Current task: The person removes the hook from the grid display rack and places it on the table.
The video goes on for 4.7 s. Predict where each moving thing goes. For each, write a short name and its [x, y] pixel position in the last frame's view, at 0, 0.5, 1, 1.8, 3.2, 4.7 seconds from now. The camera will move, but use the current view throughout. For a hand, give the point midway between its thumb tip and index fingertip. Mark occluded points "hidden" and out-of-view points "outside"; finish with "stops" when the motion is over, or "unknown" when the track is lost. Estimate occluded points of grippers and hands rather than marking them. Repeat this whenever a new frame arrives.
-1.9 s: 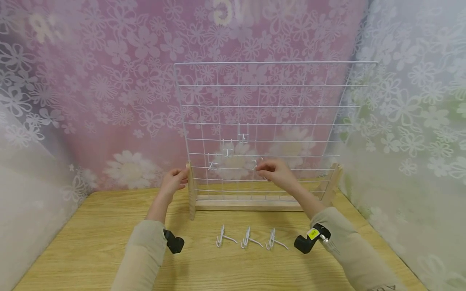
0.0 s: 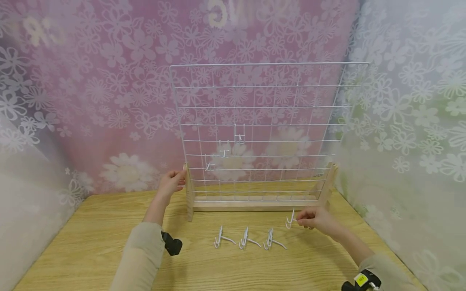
white metal hook: [292, 219] [292, 230] [290, 239] [289, 239] [290, 243] [290, 243]
right hand: [301, 220] [302, 230] [300, 238] [298, 239] [288, 198] [250, 147]

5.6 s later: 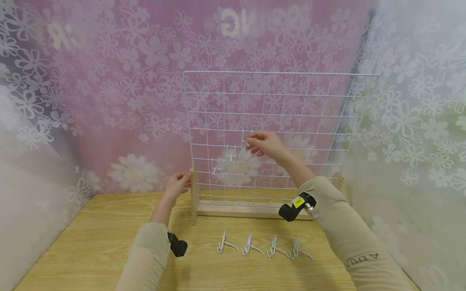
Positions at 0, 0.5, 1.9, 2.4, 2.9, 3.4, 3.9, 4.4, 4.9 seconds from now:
white metal hook: [247, 140] [248, 142] [245, 204] [239, 229] [233, 247] [229, 262] [230, 263] [227, 267] [229, 268]
right hand: [251, 140] [250, 140] [253, 206] [249, 231] [242, 251] [238, 263] [239, 266] stops

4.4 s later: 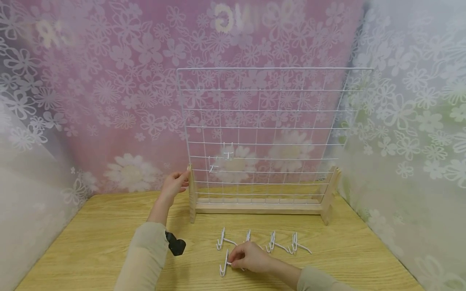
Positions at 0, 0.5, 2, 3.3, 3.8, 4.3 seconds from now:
right hand: [235, 264] [236, 264] [255, 204] [249, 174] [243, 163] [236, 154]

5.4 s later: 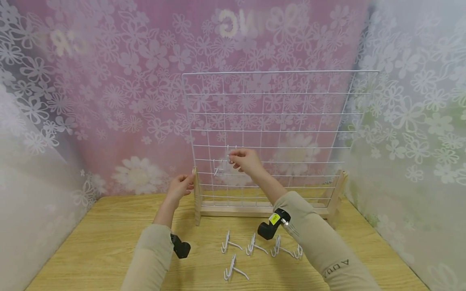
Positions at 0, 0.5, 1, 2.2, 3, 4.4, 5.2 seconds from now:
white metal hook: [232, 155] [232, 153] [233, 167] [245, 191] [253, 219] [260, 253] [257, 267]
right hand: [234, 156] [236, 155] [239, 168] [255, 196] [263, 221] [271, 253] [267, 268]

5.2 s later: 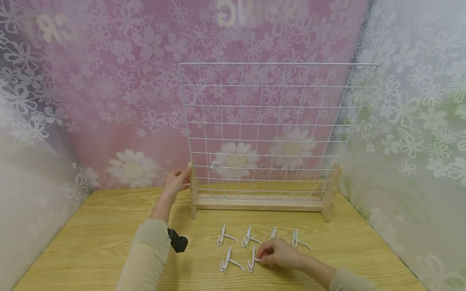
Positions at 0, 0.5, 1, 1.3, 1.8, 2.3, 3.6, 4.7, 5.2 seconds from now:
right hand: [263, 260] [262, 261] [263, 260] [265, 249] [265, 227] [257, 201] [235, 169] [219, 161] [214, 163]

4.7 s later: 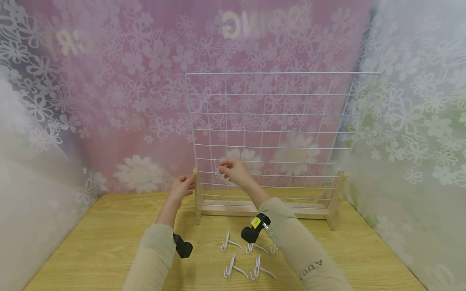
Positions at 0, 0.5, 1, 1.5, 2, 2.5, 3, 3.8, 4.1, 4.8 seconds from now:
white metal hook: [218, 168] [217, 167] [217, 167] [218, 168] [221, 177] [235, 188] [253, 201] [279, 236] [283, 247] [285, 266]
right hand: [223, 166] [219, 169] [219, 168] [221, 171] [227, 181] [244, 192] [262, 207] [289, 239] [296, 249] [297, 267]

